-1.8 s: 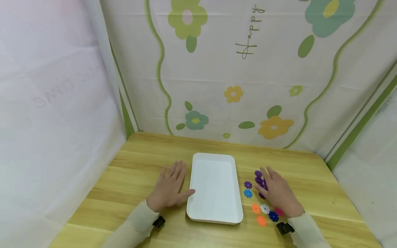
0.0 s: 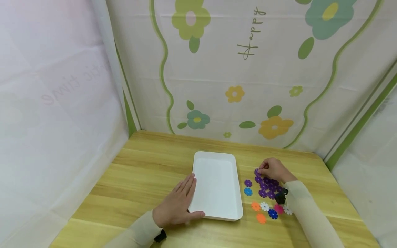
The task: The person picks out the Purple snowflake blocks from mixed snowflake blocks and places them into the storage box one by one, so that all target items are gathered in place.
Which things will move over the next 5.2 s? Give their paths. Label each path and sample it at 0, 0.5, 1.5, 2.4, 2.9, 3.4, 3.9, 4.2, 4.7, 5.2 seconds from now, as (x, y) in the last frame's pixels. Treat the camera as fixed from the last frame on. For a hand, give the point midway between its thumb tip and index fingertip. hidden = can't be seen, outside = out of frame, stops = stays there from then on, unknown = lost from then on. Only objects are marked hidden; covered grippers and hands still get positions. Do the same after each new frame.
purple snowflake block: (257, 172) (251, 165) (206, 161) stops
purple snowflake block: (248, 183) (248, 183) (248, 183) (248, 183) (248, 183) (248, 183) (248, 183) (248, 183) (251, 183) (243, 175)
right hand: (261, 173) (254, 165) (209, 161) (215, 163) (241, 170) (250, 184) (248, 186) (249, 186) (254, 184) (246, 174)

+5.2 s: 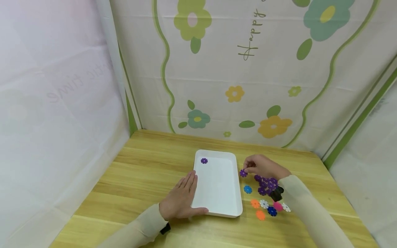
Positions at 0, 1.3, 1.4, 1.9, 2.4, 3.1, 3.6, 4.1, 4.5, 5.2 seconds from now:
purple snowflake block: (243, 173) (205, 167) stops
purple snowflake block: (258, 178) (258, 178) (258, 178) (258, 178) (258, 178) (258, 178) (258, 177) (257, 177) (246, 168) (211, 169)
right hand: (246, 172) (207, 167) (207, 167) (208, 167) (231, 166) (259, 178) (257, 180) (258, 177) (249, 169) (215, 169)

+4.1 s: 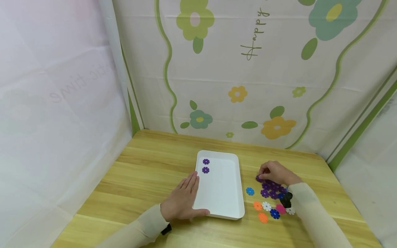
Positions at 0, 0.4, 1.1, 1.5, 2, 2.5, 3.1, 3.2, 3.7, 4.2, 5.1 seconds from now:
purple snowflake block: (259, 178) (248, 169) (213, 170) (206, 177) stops
right hand: (260, 179) (252, 170) (217, 170) (210, 176) (208, 178) (210, 178) (246, 173) (252, 175) (272, 180) (268, 183) (264, 178)

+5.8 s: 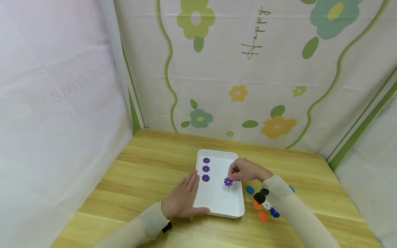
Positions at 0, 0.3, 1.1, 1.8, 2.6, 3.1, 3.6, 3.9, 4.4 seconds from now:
purple snowflake block: (228, 182) (215, 186) (206, 188) stops
purple snowflake block: (266, 185) (266, 185) (266, 185) (266, 185) (266, 185) (266, 184) (265, 183) (260, 180) (237, 184)
right hand: (231, 180) (217, 184) (208, 186) (242, 177) (269, 187) (266, 188) (265, 185) (262, 180) (239, 183)

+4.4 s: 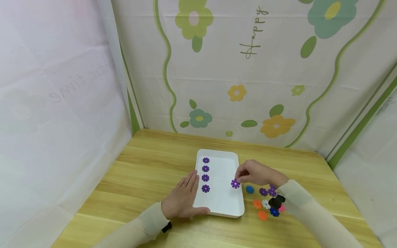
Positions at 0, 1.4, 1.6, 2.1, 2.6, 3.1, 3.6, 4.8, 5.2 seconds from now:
purple snowflake block: (236, 183) (206, 201) stops
purple snowflake block: (263, 192) (263, 192) (263, 192) (263, 192) (263, 192) (263, 191) (262, 191) (247, 169) (234, 160)
right hand: (238, 183) (209, 200) (214, 195) (246, 184) (267, 189) (263, 194) (261, 194) (251, 169) (237, 160)

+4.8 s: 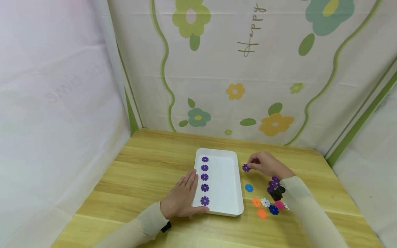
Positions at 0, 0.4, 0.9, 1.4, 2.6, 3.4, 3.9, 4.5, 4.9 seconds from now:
purple snowflake block: (246, 167) (233, 159) (223, 159) stops
purple snowflake block: (275, 180) (275, 180) (275, 180) (275, 180) (275, 180) (275, 178) (274, 176) (251, 167) (232, 165)
right hand: (250, 168) (236, 159) (224, 158) (226, 160) (274, 173) (276, 180) (278, 177) (254, 166) (235, 163)

